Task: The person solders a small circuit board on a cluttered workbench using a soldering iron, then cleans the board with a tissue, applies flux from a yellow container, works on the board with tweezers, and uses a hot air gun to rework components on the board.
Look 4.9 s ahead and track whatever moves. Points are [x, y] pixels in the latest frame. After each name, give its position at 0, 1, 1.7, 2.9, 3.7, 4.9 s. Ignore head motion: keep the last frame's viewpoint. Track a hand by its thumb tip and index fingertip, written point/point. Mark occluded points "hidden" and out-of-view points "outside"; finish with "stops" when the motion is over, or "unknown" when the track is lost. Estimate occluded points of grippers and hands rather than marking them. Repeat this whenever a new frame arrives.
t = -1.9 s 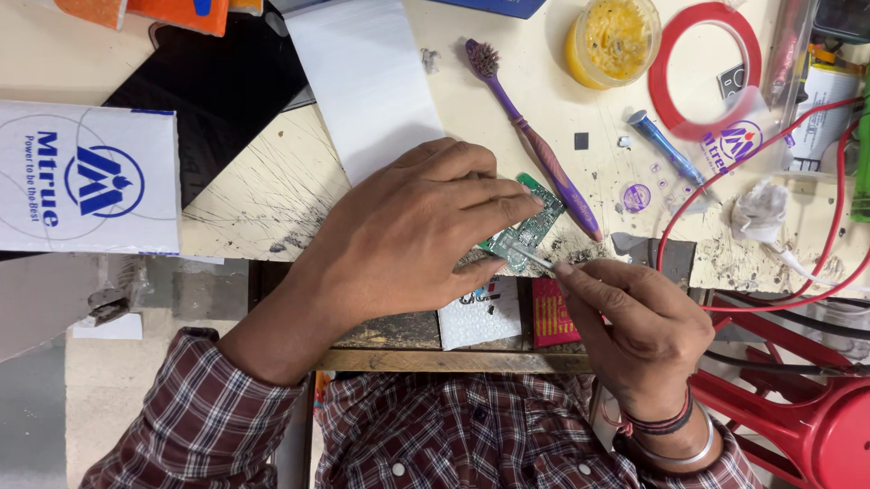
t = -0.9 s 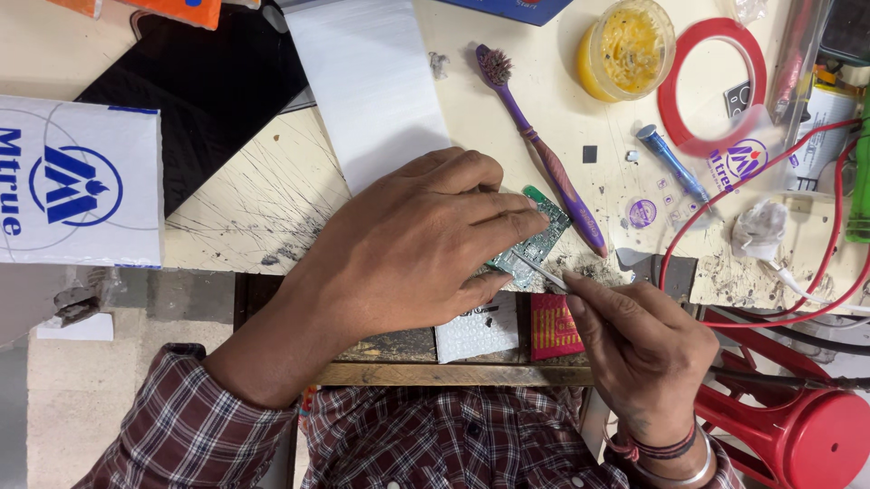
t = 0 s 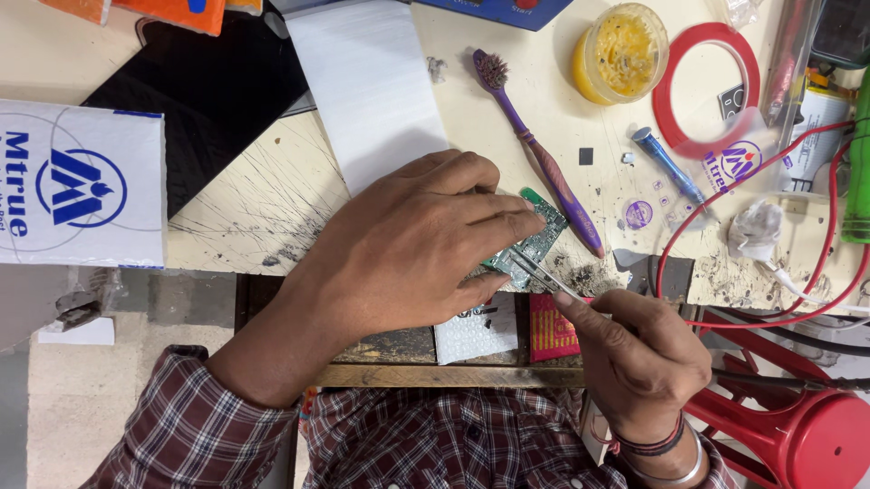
right hand: [574, 310]/[571, 296] [573, 301]/[577, 286] [567, 310]/[571, 285] [572, 298]/[569, 274] [568, 302]/[575, 281] [571, 300]/[574, 281]

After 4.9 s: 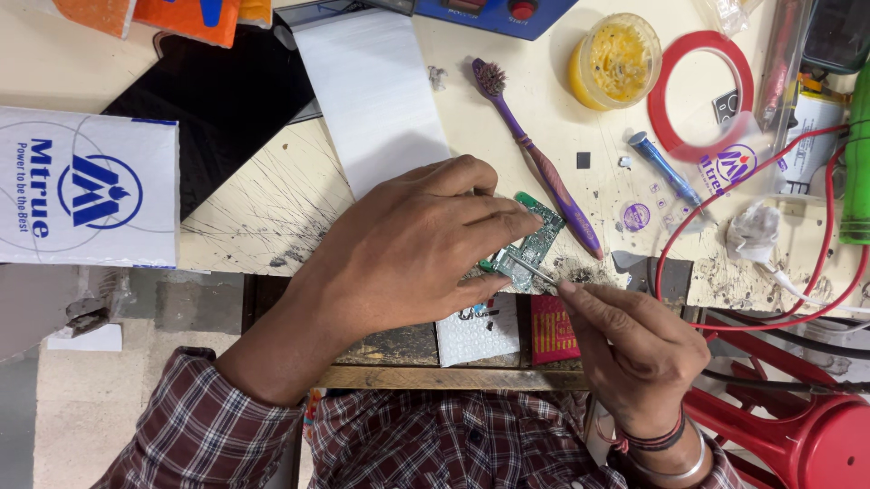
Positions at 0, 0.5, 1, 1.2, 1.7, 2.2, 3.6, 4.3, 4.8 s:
metal tweezers: [552, 281] [550, 286] [550, 284] [552, 279] [549, 284] [595, 309] [691, 173] [693, 162] [722, 143]
left hand: [497, 288]/[526, 218] [498, 283]/[526, 219] [497, 283]/[524, 219] [497, 283]/[524, 219] [498, 284]/[524, 220] [496, 300]/[532, 233] [464, 157]/[469, 127] [471, 172]/[471, 149] [472, 176]/[471, 149]
right hand: [571, 303]/[573, 284] [570, 305]/[572, 286] [574, 307]/[570, 285] [573, 301]/[571, 284] [576, 308]/[570, 286] [590, 321]/[599, 292] [679, 180]/[679, 155] [689, 165]/[690, 155] [684, 154]/[719, 132]

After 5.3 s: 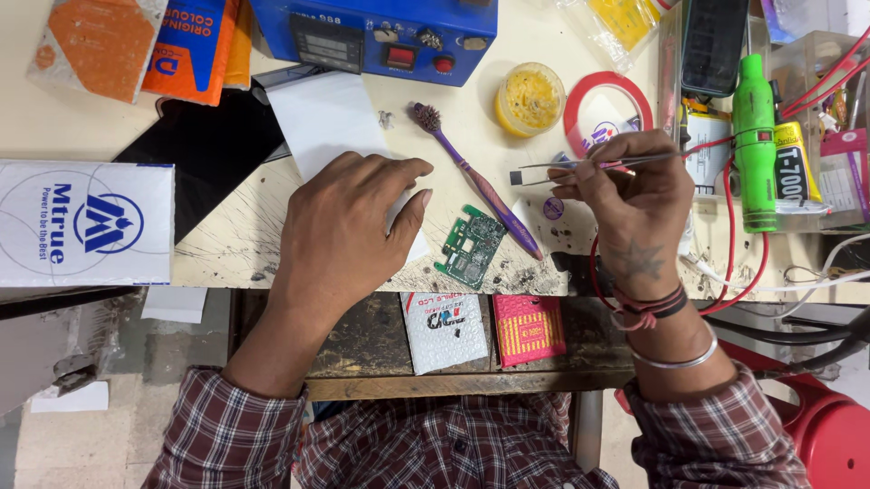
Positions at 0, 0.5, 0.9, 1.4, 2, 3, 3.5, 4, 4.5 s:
metal tweezers: [605, 164] [604, 173] [604, 169] [602, 161] [604, 162] [648, 145] [652, 208] [579, 284] [564, 293]
small black square chip: [515, 178] [515, 178] [515, 178] [515, 178] [516, 178] [615, 144] [559, 215] [486, 269] [469, 264]
left hand: [423, 196]/[419, 169] [424, 196]/[421, 169] [423, 196]/[420, 170] [423, 197]/[420, 171] [424, 197]/[418, 169] [429, 196]/[421, 166] [448, 279]/[468, 216] [451, 286]/[472, 218] [449, 283]/[474, 210]
right hand: [585, 164]/[610, 151] [581, 172]/[607, 160] [581, 169]/[606, 158] [578, 161]/[597, 152] [582, 164]/[597, 153] [684, 140]/[670, 140] [661, 201]/[656, 204] [565, 280]/[587, 273] [538, 284]/[559, 277]

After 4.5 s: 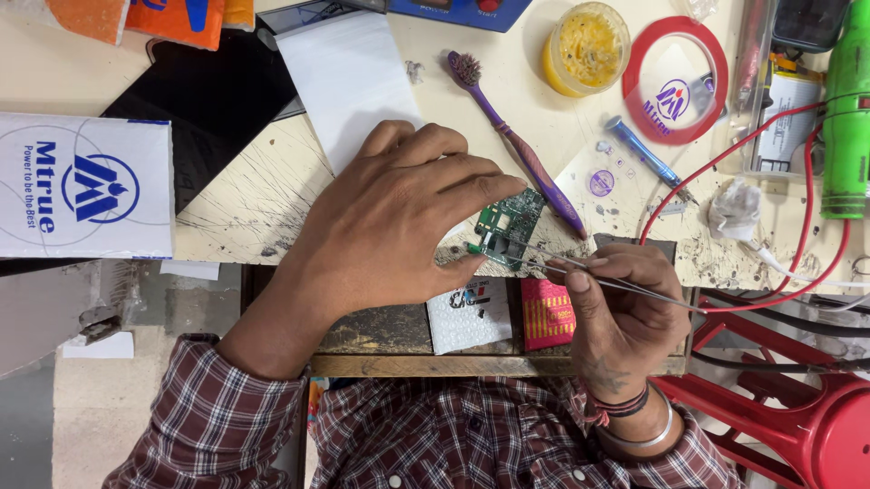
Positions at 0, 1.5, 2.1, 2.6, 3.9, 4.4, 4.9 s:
metal tweezers: [605, 281] [598, 284] [597, 284] [595, 282] [631, 269] [606, 272] [604, 270]
left hand: [477, 265]/[512, 186] [474, 268]/[506, 191] [476, 267]/[505, 200] [476, 277]/[489, 242] [478, 267]/[487, 228] [481, 267]/[481, 235] [482, 268]/[479, 239]
right hand: [576, 270]/[601, 263] [568, 272]/[591, 266] [564, 272]/[592, 267] [564, 270]/[592, 265] [608, 265]/[630, 264] [580, 266]/[601, 262] [580, 262]/[601, 260]

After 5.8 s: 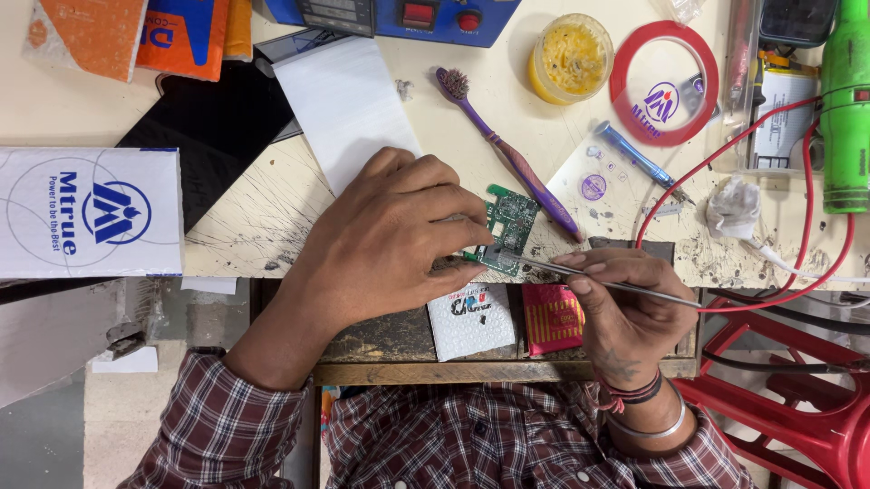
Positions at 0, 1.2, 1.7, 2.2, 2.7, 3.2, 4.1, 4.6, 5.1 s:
small green circuit board: [500, 230] [500, 229] [500, 229] [505, 243] [513, 247] [515, 249] [508, 246] [506, 243] [513, 241]
metal tweezers: [601, 281] [588, 278] [631, 279] [677, 322] [682, 349] [679, 362] [657, 302] [624, 307] [601, 337]
left hand: [479, 276]/[475, 246] [478, 277]/[481, 239] [477, 275]/[495, 208] [485, 289]/[499, 225] [489, 294]/[497, 232] [480, 282]/[485, 244] [485, 293]/[501, 216] [493, 296]/[499, 206] [507, 299]/[489, 219]
right hand: [577, 273]/[597, 271] [559, 274]/[579, 270] [609, 268]/[632, 272] [655, 313]/[677, 315] [667, 346]/[687, 342] [660, 359]/[683, 352] [632, 301]/[653, 293] [593, 298]/[624, 295] [579, 317]/[591, 312]

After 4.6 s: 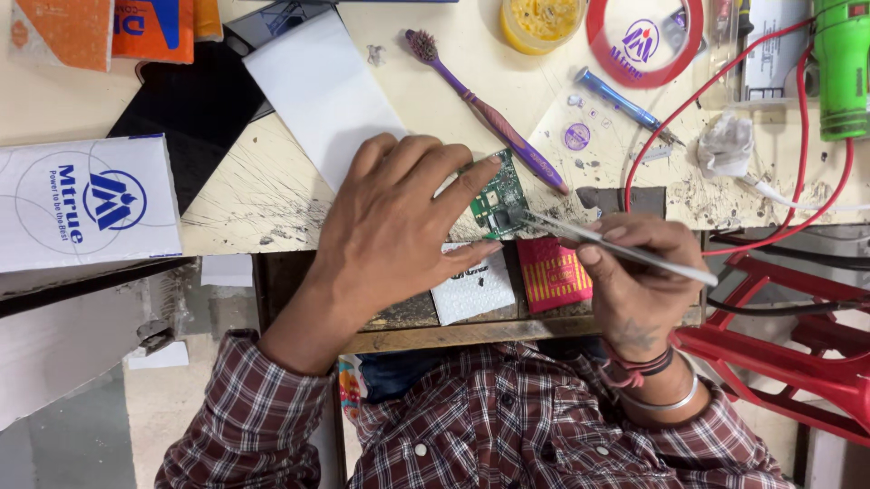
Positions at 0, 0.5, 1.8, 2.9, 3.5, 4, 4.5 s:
metal tweezers: [620, 250] [598, 280] [579, 293] stops
right hand: [589, 243]/[620, 238] [575, 263]/[587, 257] [549, 279]/[566, 280] [547, 278]/[566, 278] [557, 276]/[574, 276] stops

